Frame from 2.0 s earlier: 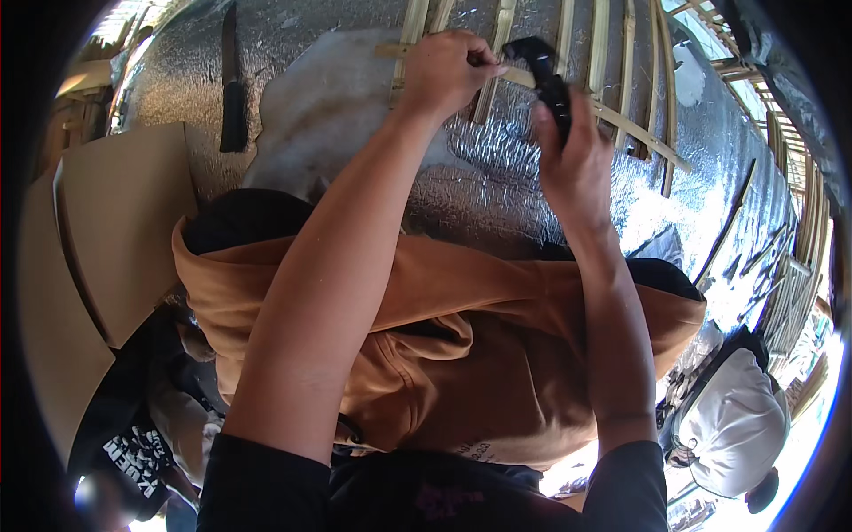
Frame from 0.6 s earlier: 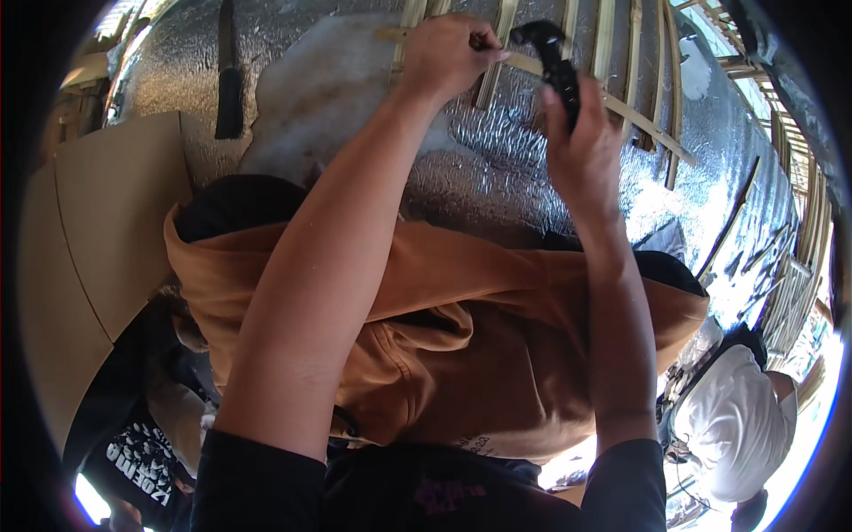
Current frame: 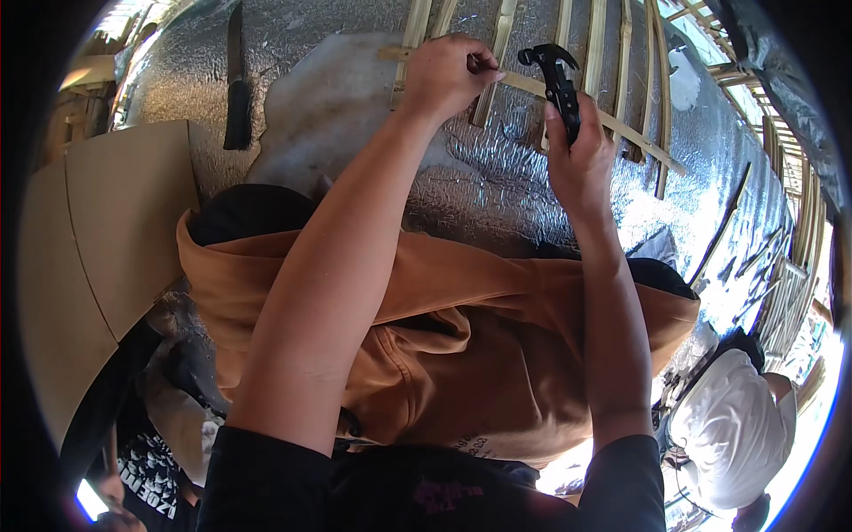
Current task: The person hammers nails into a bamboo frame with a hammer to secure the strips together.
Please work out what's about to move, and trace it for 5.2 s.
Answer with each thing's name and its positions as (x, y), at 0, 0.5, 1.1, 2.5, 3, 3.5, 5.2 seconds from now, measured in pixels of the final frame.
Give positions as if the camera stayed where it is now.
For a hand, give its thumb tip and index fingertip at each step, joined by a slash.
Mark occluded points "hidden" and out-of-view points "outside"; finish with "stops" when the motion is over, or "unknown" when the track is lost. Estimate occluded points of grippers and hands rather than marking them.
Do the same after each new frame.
black claw hammer: (558, 82) (553, 84) (546, 85) (541, 88) (548, 79) (552, 77) (538, 88)

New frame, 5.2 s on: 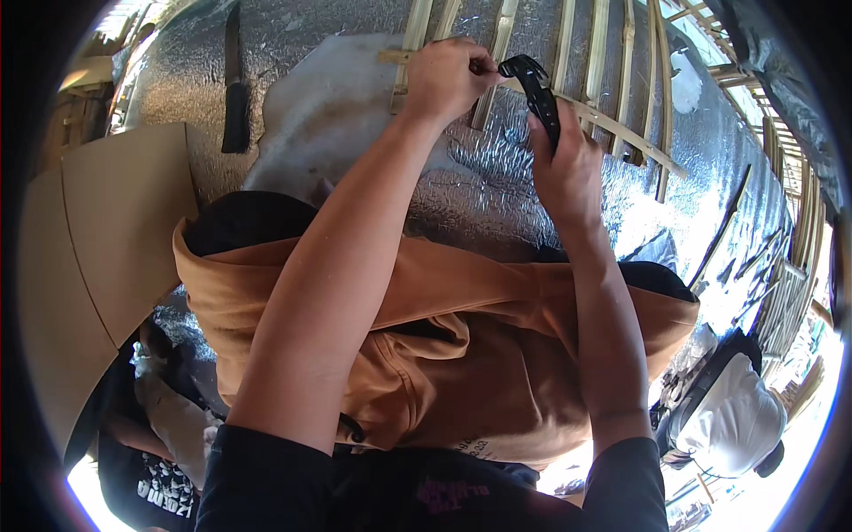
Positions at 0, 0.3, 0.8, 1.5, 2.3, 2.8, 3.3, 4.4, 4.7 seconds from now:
black claw hammer: (537, 92) (550, 85) (547, 88) (538, 93) (553, 77) (559, 75) (543, 87) (557, 83) (553, 84)
right hand: (535, 120)/(552, 110) (541, 114)/(558, 103) (534, 112)/(552, 106) (530, 114)/(545, 106) (544, 106)/(558, 97) (545, 105)/(561, 92) (533, 116)/(549, 111) (542, 105)/(555, 109) (538, 106)/(553, 109)

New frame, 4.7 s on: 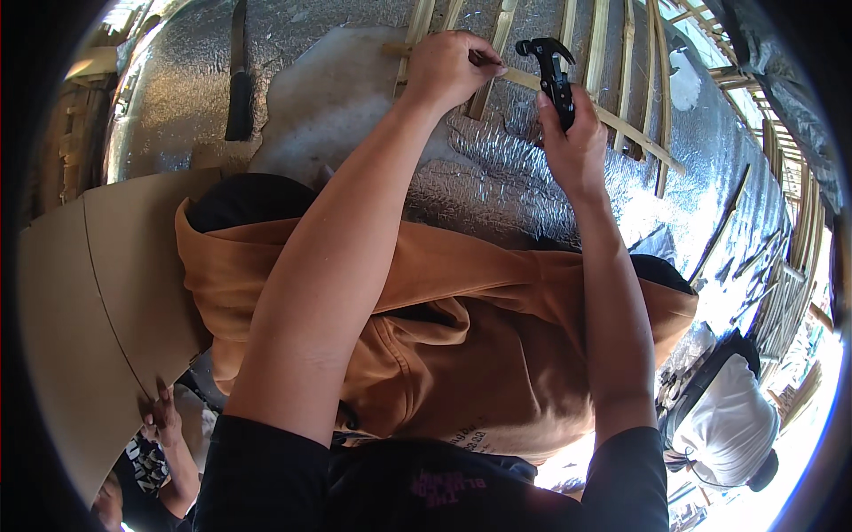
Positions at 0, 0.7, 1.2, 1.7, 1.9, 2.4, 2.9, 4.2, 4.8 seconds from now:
black claw hammer: (555, 77) (548, 79) (547, 79) (547, 78) (546, 79) (533, 84) (545, 81) (561, 72) (532, 85)
left hand: (506, 71)/(493, 60) (469, 38)/(465, 17) (464, 74)/(469, 52) (478, 81)/(477, 50) (501, 92)/(481, 30) (505, 94)/(484, 29) (508, 96)/(472, 28) stops

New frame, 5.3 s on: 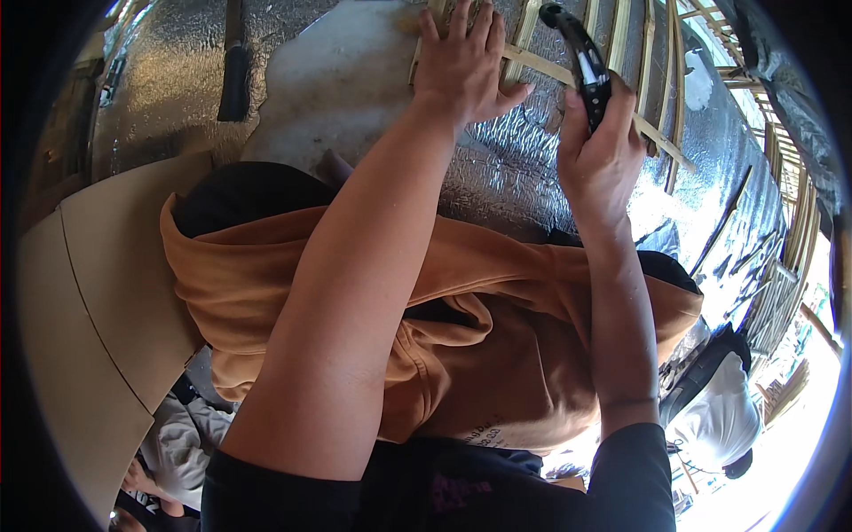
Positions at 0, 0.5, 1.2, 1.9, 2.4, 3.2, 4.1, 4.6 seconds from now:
black claw hammer: (588, 60) (562, 75) (560, 77) (560, 81) (602, 74) (598, 66) (592, 67) (591, 68)
left hand: (529, 77)/(492, 8) (532, 76)/(495, 7) (529, 79)/(494, 11) (531, 78)/(495, 11) (534, 73)/(495, 5) (518, 74)/(524, 36) (518, 54)/(518, 44) (523, 53)/(513, 46)
right hand: (562, 92)/(593, 79) (552, 102)/(577, 90) (555, 104)/(577, 93) (548, 103)/(571, 92) (580, 100)/(597, 92) (582, 82)/(589, 88) (576, 83)/(585, 91) (575, 84)/(585, 90)

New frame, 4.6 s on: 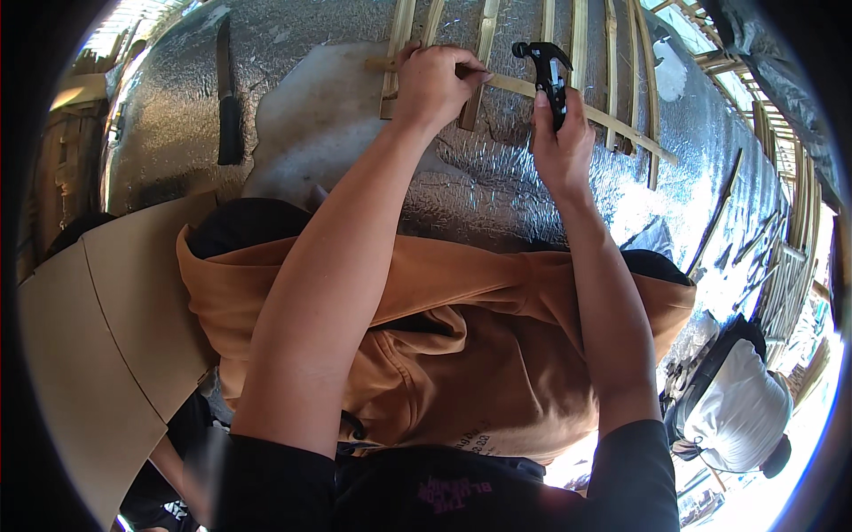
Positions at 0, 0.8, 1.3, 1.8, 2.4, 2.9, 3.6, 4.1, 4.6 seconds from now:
black claw hammer: (551, 78) (548, 79) (546, 80) (544, 80) (545, 81) (540, 82) (529, 81) stops
left hand: (488, 74)/(478, 69) (495, 79)/(480, 62) (483, 76)/(477, 67) (482, 72)/(469, 54) (494, 74)/(462, 27) (489, 77)/(447, 20) stops
right hand: (537, 97)/(550, 100) (536, 97)/(547, 102) (535, 97)/(547, 103) (533, 98)/(546, 103) (533, 98)/(545, 105) (531, 100)/(542, 102) (522, 101)/(534, 93) stops

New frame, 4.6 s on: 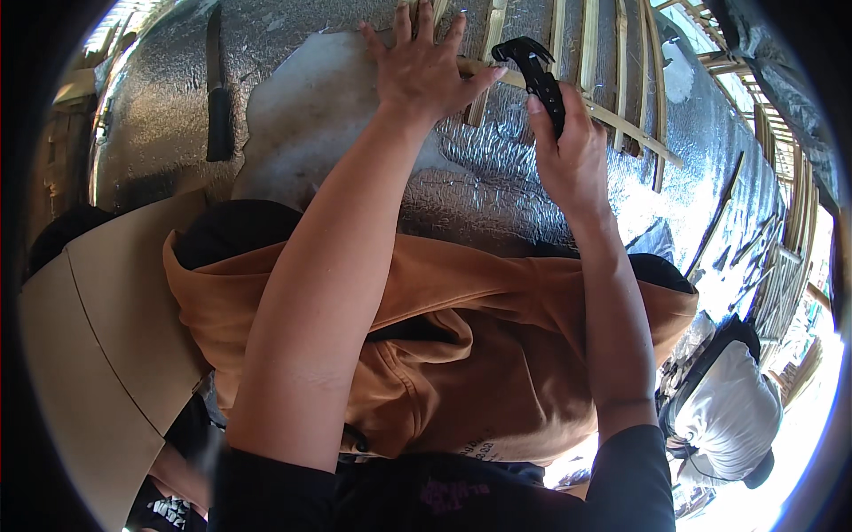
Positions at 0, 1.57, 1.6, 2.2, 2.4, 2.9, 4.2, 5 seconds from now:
black claw hammer: (539, 80) (524, 85) (534, 81) (552, 71) (536, 85) (542, 77) (551, 71) (571, 71)
right hand: (532, 101)/(548, 92) (527, 112)/(550, 103) (524, 113)/(548, 104) (537, 97)/(555, 90) (532, 111)/(550, 103) (532, 105)/(552, 93) (536, 100)/(557, 96) (557, 90)/(569, 97)

